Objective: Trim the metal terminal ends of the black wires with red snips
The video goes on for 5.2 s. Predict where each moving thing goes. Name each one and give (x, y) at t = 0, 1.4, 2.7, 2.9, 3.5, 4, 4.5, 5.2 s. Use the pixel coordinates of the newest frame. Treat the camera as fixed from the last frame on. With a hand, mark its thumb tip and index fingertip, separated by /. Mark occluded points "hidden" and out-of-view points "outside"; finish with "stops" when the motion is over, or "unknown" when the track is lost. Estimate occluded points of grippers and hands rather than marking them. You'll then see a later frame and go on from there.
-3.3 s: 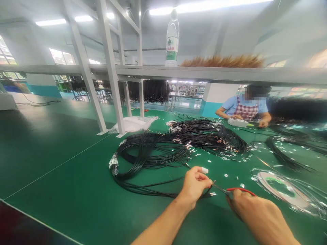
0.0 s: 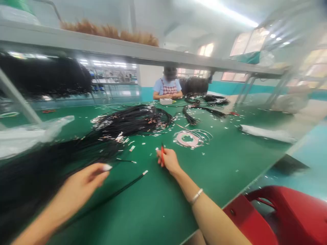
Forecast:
red-handled snips: (162, 154) (156, 166) (149, 177) stops
black wire with metal end: hidden (70, 227) (81, 225) (82, 223) (86, 223) (87, 221) (86, 222) (78, 230)
right hand: (159, 151)/(159, 154) (143, 170)/(146, 173) (138, 179)/(145, 192) (138, 179)/(144, 193) (136, 179)/(143, 194) (136, 179)/(143, 195) (135, 181)/(143, 195) (136, 183)/(146, 192)

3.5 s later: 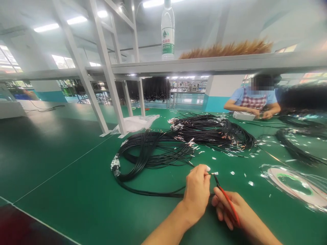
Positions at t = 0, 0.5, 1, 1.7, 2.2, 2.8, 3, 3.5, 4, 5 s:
red-handled snips: (223, 193) (222, 193) (222, 193) (223, 194) (236, 184) (235, 185) (235, 186) (232, 186) (239, 187) (236, 188)
black wire with metal end: (166, 194) (167, 193) (166, 193) (163, 195) (166, 190) (170, 185) (171, 185) (158, 193) (167, 193) (157, 194)
left hand: (205, 177)/(210, 173) (205, 177)/(211, 174) (206, 177)/(212, 176) (208, 176)/(209, 171) (209, 175)/(211, 171) (213, 186)/(220, 191) (215, 188)/(222, 192) (219, 195)/(219, 189) (213, 187)/(213, 177) (219, 188)/(214, 178)
right hand: (212, 187)/(213, 207) (213, 187)/(212, 207) (212, 188)/(213, 208) (210, 190)/(216, 206) (220, 181)/(222, 194) (219, 181)/(220, 190) (220, 182)/(224, 194) (218, 183)/(218, 189) (224, 182)/(221, 185) (222, 182)/(218, 184)

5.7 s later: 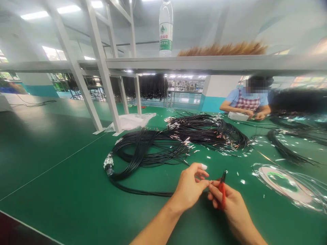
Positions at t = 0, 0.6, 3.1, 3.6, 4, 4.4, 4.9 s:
red-handled snips: (222, 187) (224, 189) outside outside (245, 203) (235, 184) (235, 185)
black wire with metal end: (158, 193) (159, 195) (158, 211) (157, 213) (158, 202) stops
black wire with metal end: hidden hidden (173, 200) (173, 200) (153, 196) (161, 194) (163, 194)
left hand: (208, 182)/(208, 170) (208, 185)/(206, 177) outside outside/(213, 239) (192, 199)/(192, 189) (205, 197)/(205, 191) (202, 188)/(209, 183)
right hand: (208, 183)/(207, 187) (210, 186)/(213, 195) outside outside (225, 199)/(233, 213) (219, 178)/(221, 189) (219, 179)/(221, 192)

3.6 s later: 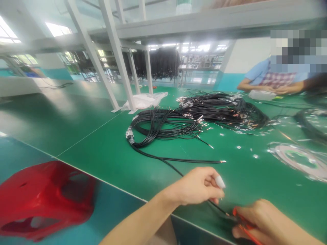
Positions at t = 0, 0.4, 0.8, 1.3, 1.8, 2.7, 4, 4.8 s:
red-handled snips: (243, 223) (253, 168) (245, 154) (245, 155) (244, 153) (228, 163) (238, 154) (242, 153)
black wire with metal end: (174, 169) (175, 160) stops
black wire with metal end: (186, 161) (168, 159) (175, 159) (177, 158) (179, 157) (177, 157) stops
left hand: (225, 198)/(221, 188) (202, 164)/(203, 157) (214, 163)/(215, 159) (213, 156)/(219, 153) (220, 157)/(222, 165) (218, 145)/(220, 149) (221, 149)/(219, 151) (222, 155)/(224, 160)
right hand: (235, 227)/(254, 237) (234, 164)/(240, 176) (230, 149)/(230, 158) (230, 150)/(230, 161) (228, 153)/(229, 163) (218, 158)/(217, 172) (224, 152)/(226, 162) (226, 151)/(224, 153)

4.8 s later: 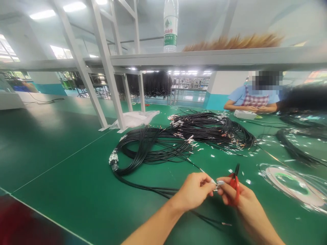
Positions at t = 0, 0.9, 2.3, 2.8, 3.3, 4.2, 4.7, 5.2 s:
red-handled snips: (235, 183) (242, 182) (223, 188) (222, 189) (236, 198) (231, 200) (232, 204) (241, 185)
left hand: (215, 186)/(217, 192) (209, 182)/(210, 171) (212, 184)/(209, 168) (210, 184)/(208, 171) (208, 187)/(210, 175) (211, 190)/(220, 187) (211, 190)/(219, 187) (199, 189)/(206, 187)
right hand: (219, 181)/(217, 182) (225, 177)/(222, 178) (209, 186)/(210, 192) (208, 186)/(208, 191) (235, 204)/(243, 208) (259, 218)/(244, 224) (255, 213)/(249, 224) (228, 179)/(236, 194)

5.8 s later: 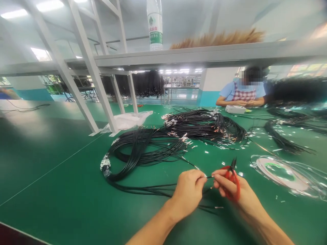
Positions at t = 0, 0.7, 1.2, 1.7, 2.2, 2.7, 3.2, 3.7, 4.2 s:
red-handled snips: (232, 177) (236, 178) (233, 183) (230, 180) (231, 181) (230, 183) (230, 183) (229, 184) (228, 184)
black wire with metal end: (165, 185) (161, 188) (153, 194) (153, 194) (160, 192) (163, 189) (162, 193) (163, 187) (163, 194)
left hand: (205, 178)/(208, 187) (204, 179)/(206, 184) (209, 186)/(208, 197) (207, 186)/(206, 193) (206, 180)/(207, 186) (206, 181)/(207, 187) (206, 180)/(208, 187) (206, 184)/(207, 188) (207, 184)/(210, 193)
right hand: (214, 175)/(212, 176) (219, 175)/(217, 177) (214, 181)/(214, 184) (211, 179)/(210, 178) (214, 177)/(211, 175) (212, 178)/(211, 177) (214, 178)/(211, 175) (211, 180)/(210, 177) (210, 180)/(209, 178)

